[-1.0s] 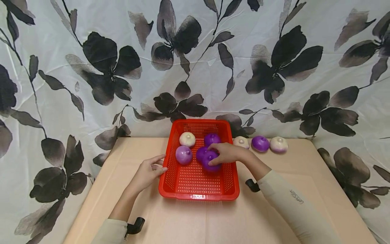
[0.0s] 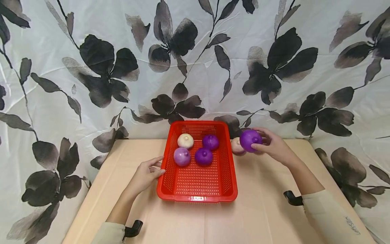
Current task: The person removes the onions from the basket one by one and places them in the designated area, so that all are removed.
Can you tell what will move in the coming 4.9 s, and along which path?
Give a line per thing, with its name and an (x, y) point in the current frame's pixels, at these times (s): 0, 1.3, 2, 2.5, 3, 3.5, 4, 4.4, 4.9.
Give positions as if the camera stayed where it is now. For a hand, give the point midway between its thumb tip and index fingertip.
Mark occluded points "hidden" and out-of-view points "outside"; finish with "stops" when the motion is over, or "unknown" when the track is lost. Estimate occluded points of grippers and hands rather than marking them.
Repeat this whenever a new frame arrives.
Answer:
dark purple onion: (250, 140) (299, 141) (295, 146) stops
right hand: (252, 137) (308, 137) (304, 142) (303, 141) (303, 141) (305, 135) (277, 125) (249, 127) (222, 131)

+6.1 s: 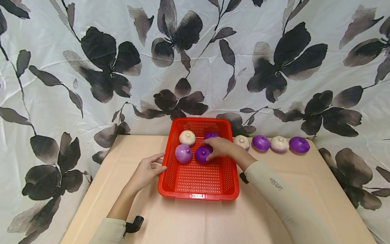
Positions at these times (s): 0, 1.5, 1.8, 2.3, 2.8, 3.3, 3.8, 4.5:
dark purple onion: (204, 155) (208, 145) (216, 142) (238, 141) (250, 146) (250, 155) (247, 161) (247, 161)
right hand: (202, 152) (206, 146) (215, 143) (237, 141) (249, 146) (250, 154) (247, 160) (246, 160)

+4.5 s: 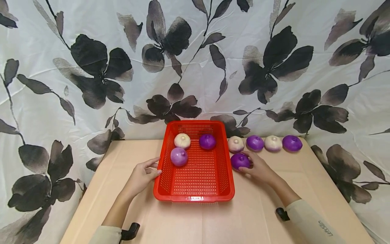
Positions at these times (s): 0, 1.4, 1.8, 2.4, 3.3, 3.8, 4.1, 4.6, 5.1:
right hand: (240, 160) (244, 157) (242, 146) (211, 130) (179, 145) (177, 155) stops

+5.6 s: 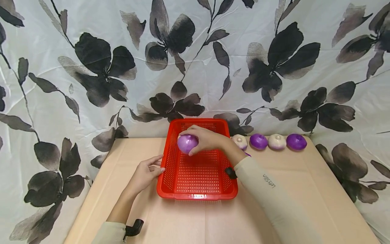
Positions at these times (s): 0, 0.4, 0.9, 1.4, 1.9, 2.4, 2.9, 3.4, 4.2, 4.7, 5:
light purple onion: (188, 144) (199, 141) (227, 138) (257, 143) (269, 153) (266, 159) (265, 160) stops
right hand: (182, 146) (193, 144) (222, 141) (252, 144) (266, 152) (265, 158) stops

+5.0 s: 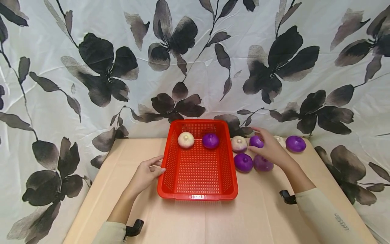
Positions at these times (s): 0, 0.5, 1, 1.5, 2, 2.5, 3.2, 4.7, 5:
dark purple onion: (210, 141) (210, 141) (210, 141) (210, 141) (209, 139) (208, 138) (207, 134) (239, 127) (259, 133)
right hand: (249, 137) (225, 123) (206, 124) (208, 125) (207, 135) (206, 137) (205, 131) (237, 123) (258, 131)

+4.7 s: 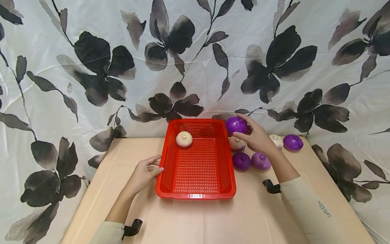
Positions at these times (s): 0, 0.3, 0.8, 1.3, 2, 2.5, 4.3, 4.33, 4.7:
dark purple onion: (236, 127) (257, 133) (282, 145) (286, 156) (281, 159) (281, 159) hidden hidden (282, 159)
right hand: (235, 123) (256, 131) (282, 142) (286, 153) (281, 157) (281, 157) (233, 124) (231, 123) (210, 124)

